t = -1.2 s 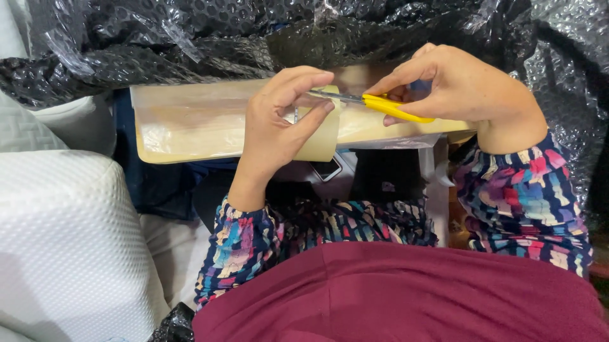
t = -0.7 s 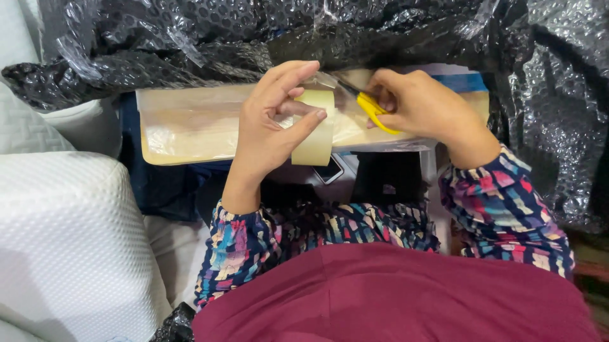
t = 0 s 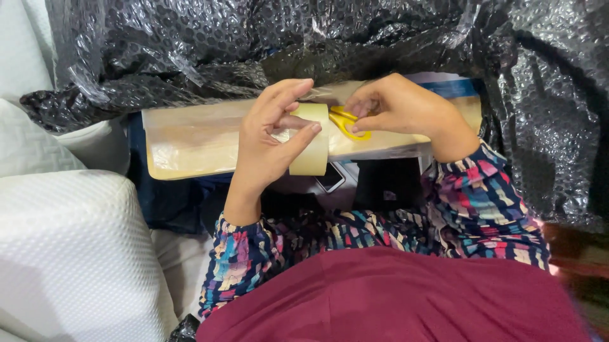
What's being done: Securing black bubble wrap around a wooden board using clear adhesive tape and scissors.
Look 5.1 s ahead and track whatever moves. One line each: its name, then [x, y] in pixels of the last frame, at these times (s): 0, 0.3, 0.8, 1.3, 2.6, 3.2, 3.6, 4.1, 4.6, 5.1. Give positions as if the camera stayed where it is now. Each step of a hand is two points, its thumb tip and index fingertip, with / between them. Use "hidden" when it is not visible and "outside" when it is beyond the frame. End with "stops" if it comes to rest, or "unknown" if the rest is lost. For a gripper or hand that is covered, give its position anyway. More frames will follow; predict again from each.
roll of clear tape: [308, 140] [308, 140] [336, 155] [541, 93] outside [540, 6] stops
strip of clear tape: [316, 93] [320, 93] [455, 33] outside [592, 38] [449, 43] [427, 43] outside outside outside
black bubble wrap sheet: [281, 46] [281, 46] [281, 46] [281, 46] [281, 46] [281, 46] outside outside outside outside
left hand: [314, 131]/[309, 86] [317, 132]/[314, 89] [354, 139]/[360, 118] outside outside [378, 60]/[381, 23] [395, 43]/[399, 35] [404, 15]/[396, 21] [351, 68]/[325, 24] [390, 44]/outside
right hand: [354, 129]/[351, 115] [336, 108]/[330, 93] [481, 36]/[479, 26] outside outside [483, 42]/outside [451, 46]/outside outside outside outside

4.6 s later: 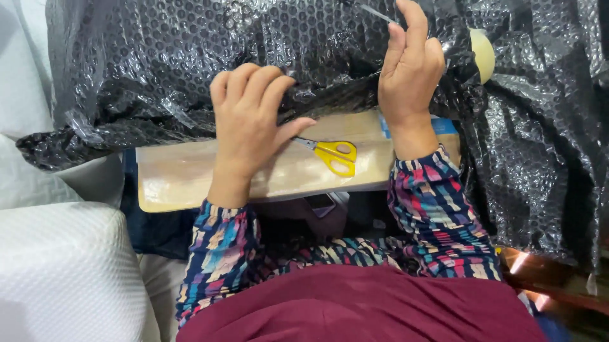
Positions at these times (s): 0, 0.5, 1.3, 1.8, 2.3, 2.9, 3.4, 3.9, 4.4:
strip of clear tape: [379, 14] [390, 6] [389, 30] [390, 60] [369, 69] stops
black bubble wrap sheet: [271, 52] [271, 53] [280, 58] [278, 67] [277, 67] [277, 66] [279, 65] [286, 64] [295, 58]
left hand: [319, 114]/[293, 79] [354, 92]/[358, 57] [360, 64]/[356, 64] [360, 61]/[355, 64] [357, 59]/[354, 63] [354, 62]/[364, 54] [362, 68]/[364, 57] [376, 78]/[362, 62] [375, 73]/[365, 57]
right hand: [396, 27]/[402, 0] [403, 19]/outside [409, 41]/[403, 31] [398, 74]/[398, 63] [376, 79]/[375, 66] [372, 87]/[375, 67] [363, 114]/[373, 88] [461, 109]/[479, 97] [477, 113]/[494, 102]

